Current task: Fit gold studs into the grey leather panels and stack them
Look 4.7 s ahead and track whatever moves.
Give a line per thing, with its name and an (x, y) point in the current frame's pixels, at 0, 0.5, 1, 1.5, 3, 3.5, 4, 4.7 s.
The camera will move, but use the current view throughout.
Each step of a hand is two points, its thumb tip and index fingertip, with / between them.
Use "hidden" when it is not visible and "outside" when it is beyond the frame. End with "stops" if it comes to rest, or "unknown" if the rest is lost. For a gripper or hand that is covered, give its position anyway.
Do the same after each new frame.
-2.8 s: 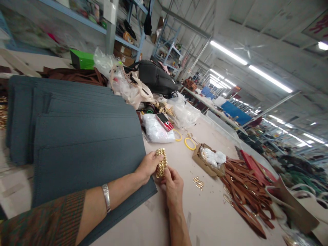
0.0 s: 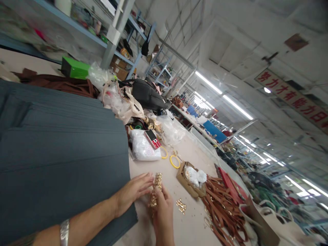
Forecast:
bunch of gold studs: (156, 188) (169, 156) stops
stack of gold studs: hidden (153, 204) (153, 196) (157, 199) (164, 212) (159, 210) (115, 223) hidden
grey leather panel: (61, 179) (61, 179) (61, 179) (61, 179) (61, 179) (61, 179) (61, 179) outside
left hand: (152, 173)/(154, 175) (150, 170)/(150, 177) (153, 177)/(153, 180) (163, 201)/(164, 207) (157, 212)/(160, 214) (159, 213)/(156, 217) (135, 232)/(131, 224) unknown
right hand: (157, 186)/(155, 183) (173, 157)/(173, 156) (153, 196)/(151, 196) (158, 200)/(156, 195) (160, 208)/(155, 202) (156, 207)/(155, 203) (115, 222)/(117, 219) outside

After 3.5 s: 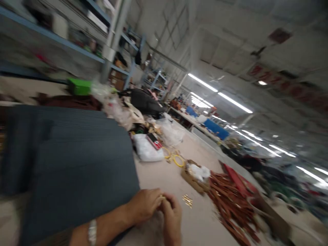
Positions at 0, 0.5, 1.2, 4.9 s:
stack of gold studs: (162, 198) (127, 205) hidden hidden
grey leather panel: (82, 183) (82, 183) outside (143, 230)
left hand: (163, 203)/(161, 208) (143, 214)/(140, 209) unknown
right hand: (161, 200)/(160, 197) (126, 214)/(127, 212) outside outside

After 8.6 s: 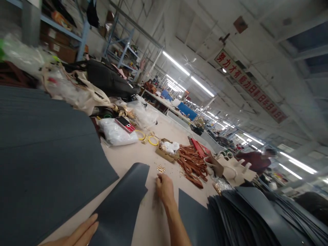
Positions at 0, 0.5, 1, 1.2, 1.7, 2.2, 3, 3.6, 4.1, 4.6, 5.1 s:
grey leather panel: hidden hidden (120, 222) (119, 222) (118, 228) (119, 226) (198, 224) (194, 215) stops
grey leather panel: (46, 167) (46, 167) (46, 167) (46, 167) (46, 167) (46, 167) (46, 167) (46, 167) (46, 167) (47, 183) (37, 235)
right hand: (158, 179)/(155, 176) (162, 172)/(159, 172) (132, 190)/(132, 190) (99, 220)/(96, 226) (96, 222)/(93, 228) (95, 224)/(101, 219) (217, 224)/(218, 219) outside outside (39, 222)/(22, 238) outside/(40, 242)

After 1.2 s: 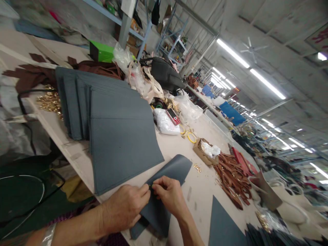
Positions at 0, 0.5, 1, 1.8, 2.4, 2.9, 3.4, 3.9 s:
stack of gold studs: hidden hidden hidden (145, 217) (137, 203) (125, 185) (64, 189) (79, 196)
grey leather panel: (163, 195) (162, 199) (161, 197) (233, 242) (230, 231) stops
grey leather panel: (124, 139) (124, 139) (124, 139) (124, 139) (124, 139) (124, 139) (127, 146) (126, 176)
left hand: (138, 212)/(149, 201) (141, 212)/(148, 202) (135, 205)/(149, 201) (150, 218)/(154, 224) (129, 214)/(145, 205) (117, 198)/(129, 186) (82, 184)/(88, 176) (99, 195)/(106, 179)
right hand: (154, 186)/(152, 188) (151, 186)/(150, 189) (150, 187)/(154, 185) outside (139, 210)/(134, 203) (122, 188)/(118, 186) (126, 168)/(119, 173) (123, 180)/(126, 181)

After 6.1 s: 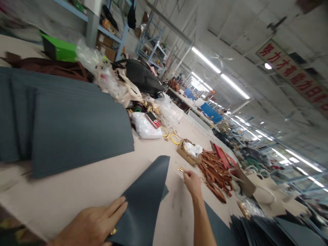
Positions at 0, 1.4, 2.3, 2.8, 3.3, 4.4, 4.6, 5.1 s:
stack of gold studs: (112, 232) (112, 238) outside (116, 245) (19, 230) outside (11, 217) hidden
grey leather panel: (143, 204) (135, 205) (206, 238) outside stops
grey leather panel: (81, 130) (81, 130) (81, 130) (81, 130) (81, 130) (88, 186) (78, 204) (86, 206)
left hand: (99, 240)/(127, 208) (109, 231)/(125, 218) outside outside (42, 221)/(60, 214) (17, 229)/(32, 210) (53, 212)/(73, 193) (73, 200)/(86, 196)
right hand: (185, 173)/(182, 174) (125, 201)/(126, 203) (228, 237)/(228, 216) outside/(142, 236) (92, 172)/(90, 172) (90, 189)/(92, 191) (85, 188)/(91, 189) (81, 190)/(88, 190)

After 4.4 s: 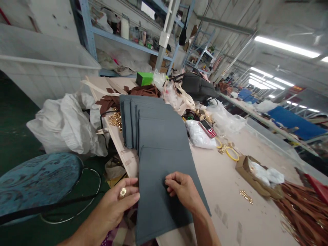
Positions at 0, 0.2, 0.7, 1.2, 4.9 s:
stack of gold studs: (123, 193) (140, 182) hidden hidden hidden
grey leather panel: (168, 178) (165, 189) (169, 193) (188, 207) (214, 221)
left hand: (141, 190)/(140, 181) (159, 189)/(160, 179) (162, 185)/(165, 185) (180, 192)/(183, 189) unknown
right hand: (166, 181)/(166, 182) (164, 179)/(165, 180) (162, 179)/(164, 181) (180, 191)/(179, 192) (218, 223)/(233, 206)

